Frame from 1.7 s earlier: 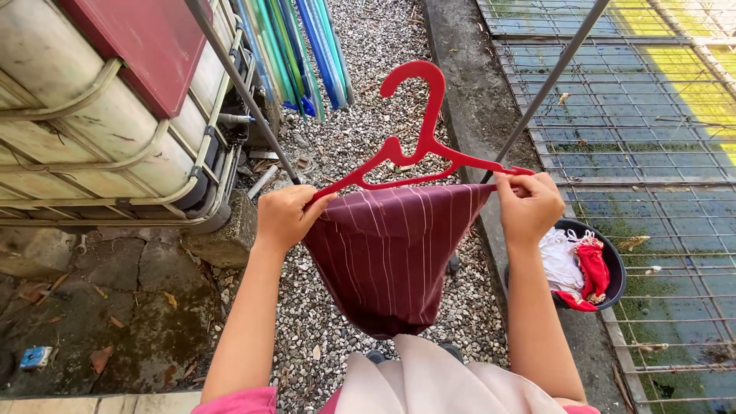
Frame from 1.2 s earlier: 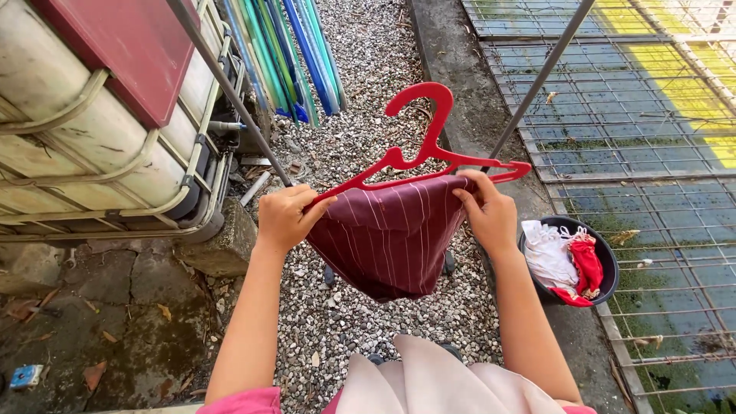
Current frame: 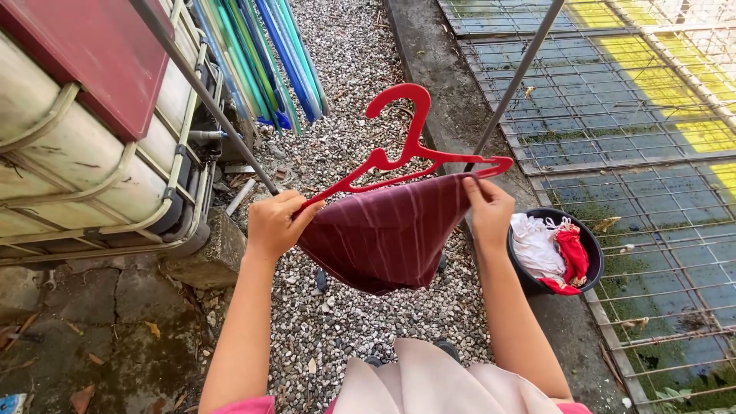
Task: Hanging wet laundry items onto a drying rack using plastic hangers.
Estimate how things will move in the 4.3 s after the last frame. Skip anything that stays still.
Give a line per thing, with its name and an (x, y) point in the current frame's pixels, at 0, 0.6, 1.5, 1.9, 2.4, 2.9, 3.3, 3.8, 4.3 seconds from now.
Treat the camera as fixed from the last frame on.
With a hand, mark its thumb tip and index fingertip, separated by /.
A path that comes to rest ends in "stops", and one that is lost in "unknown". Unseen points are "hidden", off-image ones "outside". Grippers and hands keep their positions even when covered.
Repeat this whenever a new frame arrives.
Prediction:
red plastic hanger: (411, 152) (433, 152) (448, 150) (448, 154) (439, 160) (466, 157) (448, 135) (460, 120) (441, 130)
maroon striped cloth: (385, 236) (405, 245) (402, 230) (402, 236) (411, 245) (422, 257) (418, 242) (423, 217) (417, 227)
left hand: (325, 200)/(303, 219) (340, 191)/(320, 209) (318, 183)/(319, 186) (319, 183)/(311, 189) (311, 183)/(304, 172) (321, 206)/(323, 199) (310, 193)/(324, 185) (323, 171)/(315, 138) (441, 211)/(434, 184)
right hand: (463, 176)/(463, 182) (472, 169)/(499, 183) (486, 178)/(510, 197) (486, 182)/(508, 200) (482, 189)/(507, 208) (505, 181)/(528, 193) (498, 151)/(518, 169) (499, 150)/(522, 160) (479, 195)/(469, 204)

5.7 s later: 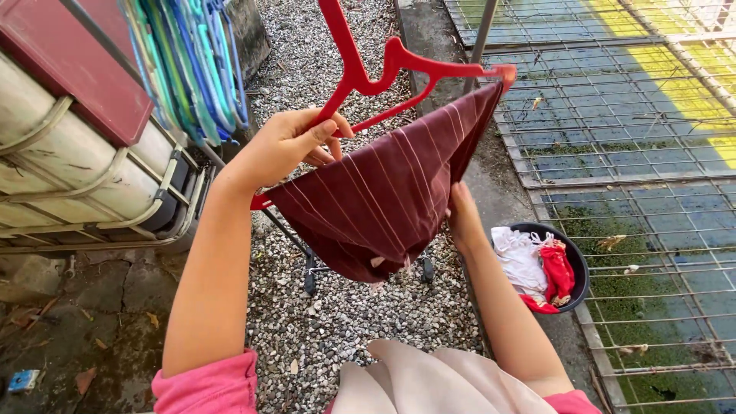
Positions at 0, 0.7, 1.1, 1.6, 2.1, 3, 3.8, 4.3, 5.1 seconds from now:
red plastic hanger: (359, 83) (390, 97) (396, 42) (435, 53) (420, 46) (408, 110) (390, 76) (380, 96) (384, 155)
maroon striped cloth: (385, 195) (433, 198) (435, 169) (460, 153) (452, 155) (408, 227) (401, 185) (413, 193) (406, 233)
left hand: (340, 131)/(353, 128) (366, 129)/(374, 122) (380, 91)/(391, 105) (417, 94)/(429, 112) (404, 88)/(416, 107) (375, 134)/(380, 139) (360, 107)/(367, 117) (369, 124)/(375, 143) (414, 172)/(415, 163)
right hand: (460, 182)/(464, 181) (507, 179)/(492, 192) (488, 183)/(508, 172) (395, 217)/(413, 200) (406, 223)/(406, 226) (505, 134)/(501, 143) (438, 194)/(437, 188) (457, 170)/(449, 169) (448, 218)/(438, 220)

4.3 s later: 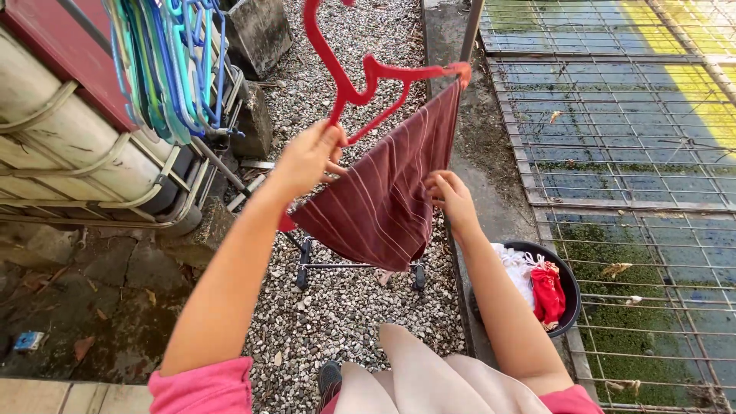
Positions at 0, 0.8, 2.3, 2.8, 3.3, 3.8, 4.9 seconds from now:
red plastic hanger: (350, 97) (358, 155) (432, 135) (476, 137) (489, 133) (479, 132) (578, 89)
maroon striped cloth: (385, 195) (375, 234) (400, 229) (403, 239) (415, 221) (396, 240) (431, 196)
left hand: (336, 123)/(344, 142) (386, 174)/(391, 166) (354, 160)/(332, 159) (326, 180)/(322, 172) (335, 167)/(336, 169) (347, 189)/(339, 198) (322, 228)/(341, 238)
right hand: (438, 176)/(430, 174) (417, 222)/(408, 224) (486, 178)/(492, 177) (515, 183)/(521, 189) (521, 187)/(525, 192) (514, 185)/(522, 189) (584, 172)/(594, 172)

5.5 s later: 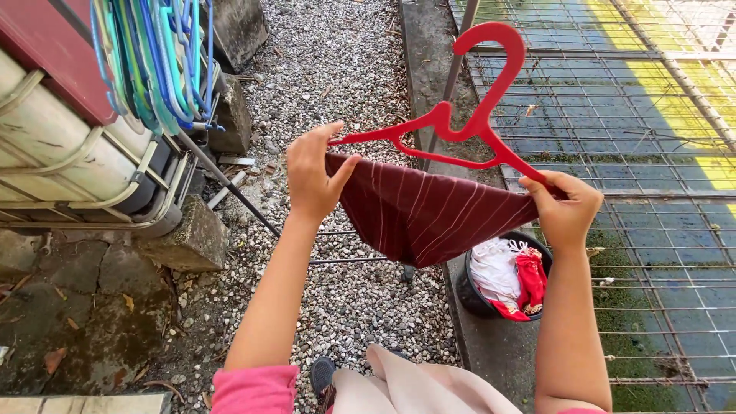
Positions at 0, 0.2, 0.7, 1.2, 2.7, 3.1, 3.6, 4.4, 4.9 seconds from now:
red plastic hanger: (474, 129) (463, 136) (450, 155) (448, 138) outside outside outside outside outside
maroon striped cloth: (425, 213) (427, 230) (405, 251) (410, 236) (404, 110) (410, 134) (406, 95) (352, 98) (362, 120)
left hand: (360, 152)/(341, 124) (357, 158)/(339, 172) (350, 168)/(329, 189) (342, 147)/(322, 169) (452, 47)/(443, 14) (451, 52)/(445, 28) (425, 82)/(434, 59) (366, 182)/(369, 150) (352, 185)/(337, 149)
right hand: (526, 182)/(533, 171) (530, 181)/(540, 174) (514, 212)/(521, 206) (515, 203)/(521, 198) (435, 78)/(440, 48) (438, 84)/(447, 55) (432, 123)/(451, 94) (379, 146)/(382, 144) (359, 176)/(375, 138)

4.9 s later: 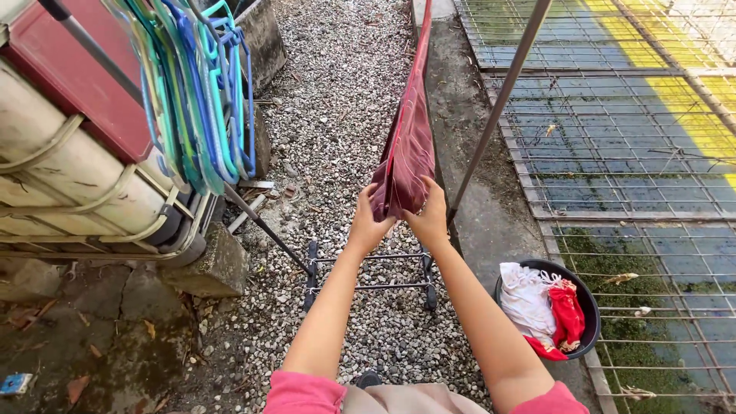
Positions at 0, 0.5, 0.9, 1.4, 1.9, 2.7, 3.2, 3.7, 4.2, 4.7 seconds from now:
red plastic hanger: (427, 23) (427, 23) (330, 47) (289, 46) (237, 38) (217, 40) (215, 47) stops
maroon striped cloth: (406, 155) (395, 170) (337, 183) (316, 173) (250, 186) (243, 184) stops
bunch of blue hangers: (221, 98) (221, 98) (221, 98) (221, 98) (221, 98) (221, 98) (221, 98) (229, 95) (249, 94) (221, 97)
bunch of green hangers: (173, 101) (173, 101) (173, 101) (173, 101) (173, 101) (173, 101) (173, 101) (198, 89) (216, 88) (200, 84)
left hand: (398, 221)/(381, 184) (366, 225)/(369, 225) (366, 241)/(366, 243) (334, 258)/(332, 248) (256, 177)/(255, 161) (207, 189)/(194, 171) (196, 182)/(185, 165) (201, 91)/(189, 89) (210, 76)/(195, 77) (225, 88)/(211, 92)
right hand: (404, 212)/(420, 173) (392, 215)/(390, 217) (363, 260)/(364, 238) (361, 266)/(346, 257) (286, 127)/(278, 100) (257, 121)/(249, 94) (270, 125)/(257, 102) (250, 98)/(260, 85) (236, 85)/(266, 100) (201, 109)/(227, 109)

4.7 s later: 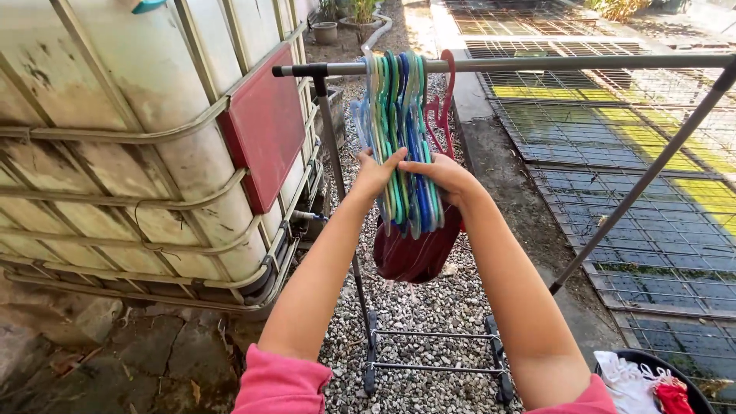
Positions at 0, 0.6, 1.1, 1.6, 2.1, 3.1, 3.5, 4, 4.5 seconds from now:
bunch of blue hangers: (419, 155) (419, 158) (421, 157) (420, 158) (419, 167) (506, 195) (610, 186) (551, 184) (506, 136)
bunch of green hangers: (383, 144) (381, 148) (376, 142) (367, 137) (360, 124) (345, 131) (348, 119) (356, 129) (367, 126)
left hand: (412, 148)/(374, 152) (410, 154)/(394, 150) (378, 153)/(370, 143) (378, 154)/(360, 132) (379, 134)/(353, 120) (359, 142)/(346, 133) (361, 131)/(350, 120) (365, 135)/(349, 124) (374, 140)/(360, 125)
right hand: (398, 164)/(407, 167) (403, 166)/(413, 169) (409, 165)/(414, 168) (410, 174)/(416, 174) (414, 183)/(419, 184) (516, 226)/(516, 226) (607, 245)/(602, 231) (538, 220)/(543, 219) (498, 144)/(501, 147)

